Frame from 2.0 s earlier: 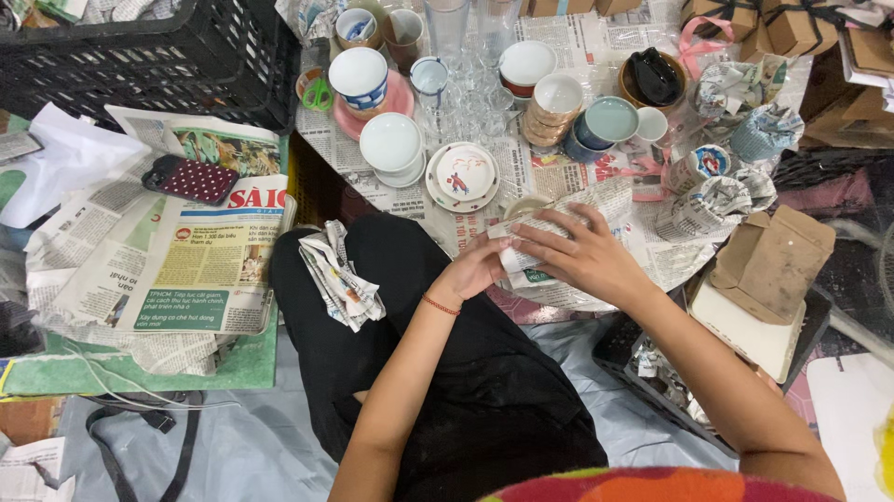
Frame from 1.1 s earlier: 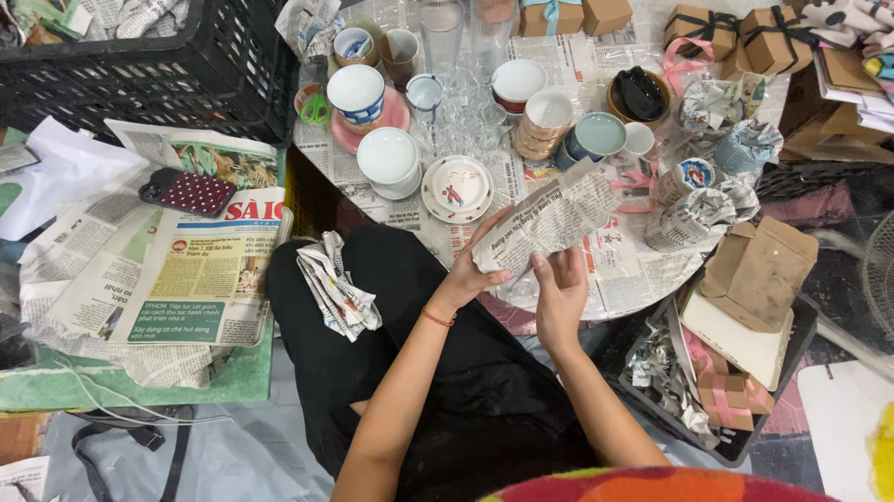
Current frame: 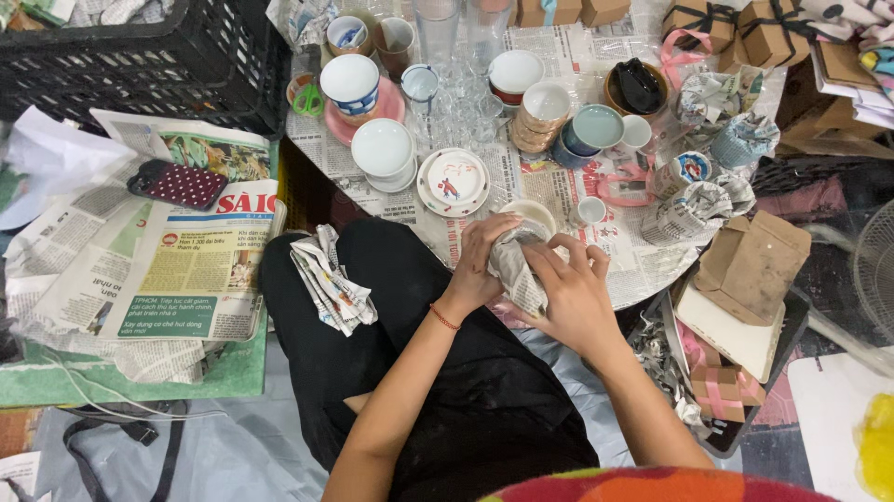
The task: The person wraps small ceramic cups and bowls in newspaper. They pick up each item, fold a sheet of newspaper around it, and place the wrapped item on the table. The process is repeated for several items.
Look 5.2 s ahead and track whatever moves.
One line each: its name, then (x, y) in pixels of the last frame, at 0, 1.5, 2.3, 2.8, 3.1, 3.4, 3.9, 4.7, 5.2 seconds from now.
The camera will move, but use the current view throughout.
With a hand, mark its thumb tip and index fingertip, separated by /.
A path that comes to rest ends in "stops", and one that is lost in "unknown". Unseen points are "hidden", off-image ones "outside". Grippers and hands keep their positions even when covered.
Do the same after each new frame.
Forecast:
newspaper-wrapped cup: (517, 265) (511, 238) (516, 245) (542, 269) (570, 263) (640, 220) (643, 179) (621, 184) (621, 184)
bundle of folded newspaper pieces: (332, 280) (332, 280) (332, 280) (332, 280) (332, 280) (332, 280) (332, 280) (332, 280) (297, 288)
left hand: (517, 267)/(515, 223) (514, 258)/(508, 215) (526, 270)/(509, 215) (546, 293)/(546, 236) (562, 290)/(564, 226) (603, 264)/(606, 203) (599, 200)/(620, 161) (396, 185)/(398, 156) (280, 276)/(245, 246)
right hand: (503, 308)/(526, 250) (511, 262)/(514, 240) (515, 264)/(533, 240) (518, 290)/(561, 238) (545, 277)/(594, 238) (616, 241)/(668, 198) (627, 191)/(671, 159) (443, 239)/(437, 212) (276, 241)/(300, 227)

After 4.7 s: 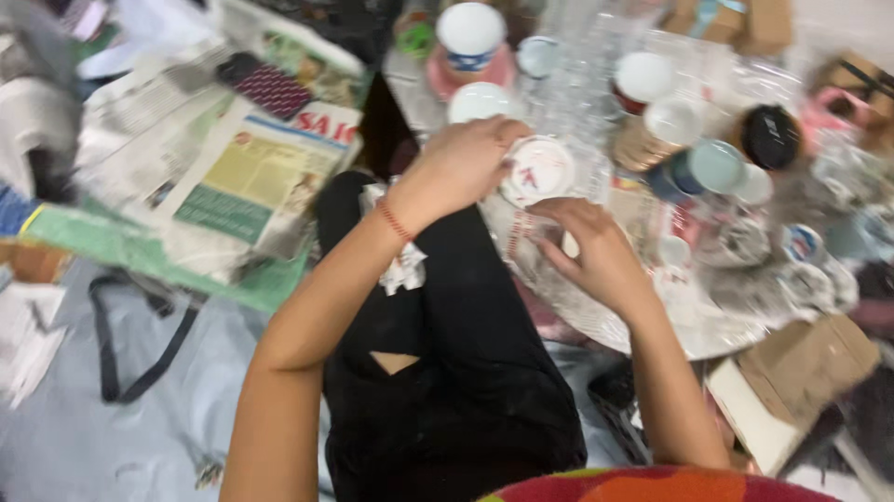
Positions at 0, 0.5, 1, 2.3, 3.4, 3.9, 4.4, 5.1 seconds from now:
bundle of folded newspaper pieces: (398, 258) (366, 233) (383, 247) (358, 260) (381, 248) (371, 234) (377, 255) (396, 254)
newspaper sheet with blue headline: hidden hidden (456, 171) (517, 169) (557, 232) (510, 216) (522, 228) (498, 253)
left hand: (507, 169)/(522, 140) (355, 216)/(332, 175) (362, 226)/(349, 172) (508, 223)/(491, 207) (370, 176)/(359, 177) (389, 238)/(382, 213) (396, 273)/(394, 254) (442, 222)/(465, 203)
right hand: (537, 242)/(541, 213) (362, 181)/(388, 174) (500, 140)/(492, 130) (551, 221)/(549, 202) (624, 217)/(635, 214) (579, 212)/(593, 205) (580, 218)/(597, 209) (578, 257)/(595, 229)

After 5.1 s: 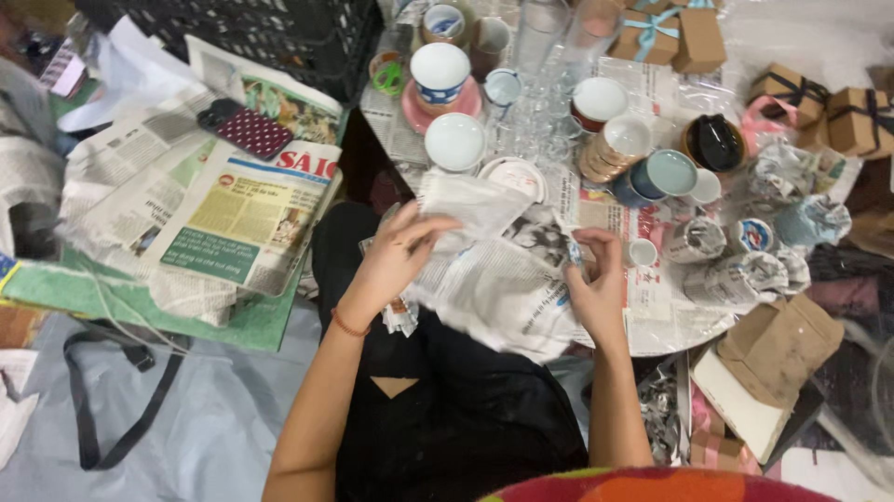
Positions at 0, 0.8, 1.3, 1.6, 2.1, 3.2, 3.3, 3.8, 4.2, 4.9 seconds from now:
newspaper sheet with blue headline: (496, 265) (484, 256) (563, 235) (550, 229) (537, 227) (514, 235) (514, 232) (511, 243) (517, 249) (524, 260)
short stack of tan ceramic cups: (619, 144) (619, 144) (619, 144) (615, 145) (606, 193) (527, 226) (526, 225) (532, 237) (532, 235) hidden
small white cup with blue pattern: (627, 135) (627, 135) (627, 135) (622, 136) (616, 190) (530, 220) (528, 219) (590, 193) hidden hidden
left hand: (441, 239)/(462, 219) (435, 240)/(431, 189) (539, 224)/(545, 183) (524, 221)/(525, 180) (522, 208)/(520, 174) (478, 229)/(510, 225) (479, 229)/(511, 225) (486, 227)/(520, 227) (488, 226)/(523, 230) (501, 227)/(529, 236)
right hand: (570, 263)/(583, 235) (591, 230)/(583, 235) (633, 184)/(643, 160) (616, 165)/(620, 156) (599, 229)/(604, 215) (519, 259)/(520, 242) (519, 258)/(520, 240) (571, 207)/(597, 172) (578, 192)/(578, 183) (513, 263)/(522, 241)

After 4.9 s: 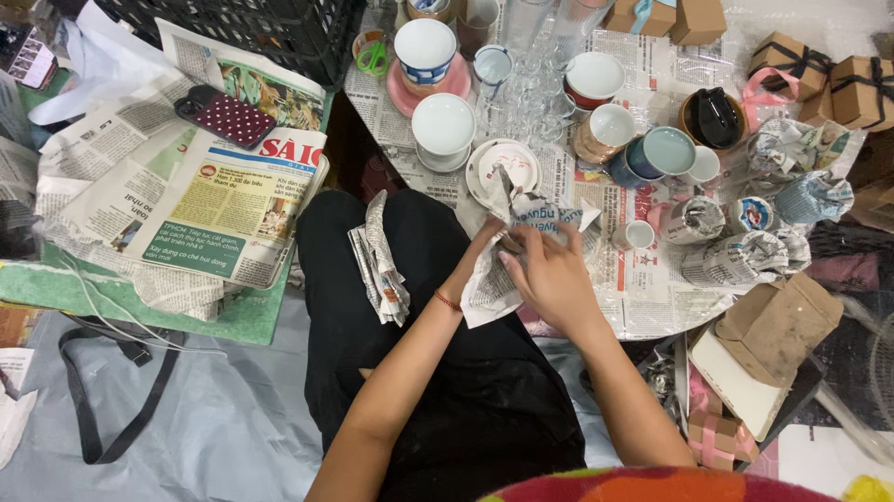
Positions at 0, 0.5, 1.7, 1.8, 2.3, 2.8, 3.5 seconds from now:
newspaper sheet with blue headline: (520, 251) (525, 247) (498, 246) (499, 246) (508, 249) (505, 248) (511, 256)
short stack of tan ceramic cups: hidden hidden (510, 224) (510, 224) (529, 235) (525, 237) hidden
left hand: (495, 216)/(524, 225) (500, 222)/(518, 207) (474, 216)/(512, 215) (475, 217)/(513, 216) (491, 223)/(526, 218) (497, 225)/(527, 220) (518, 235)/(533, 237)
right hand: (508, 256)/(517, 232) (584, 230)/(591, 213) (511, 255)/(516, 227) (520, 250)/(520, 226) (528, 238)/(553, 177) (524, 244)/(542, 161) (542, 248)/(528, 193)

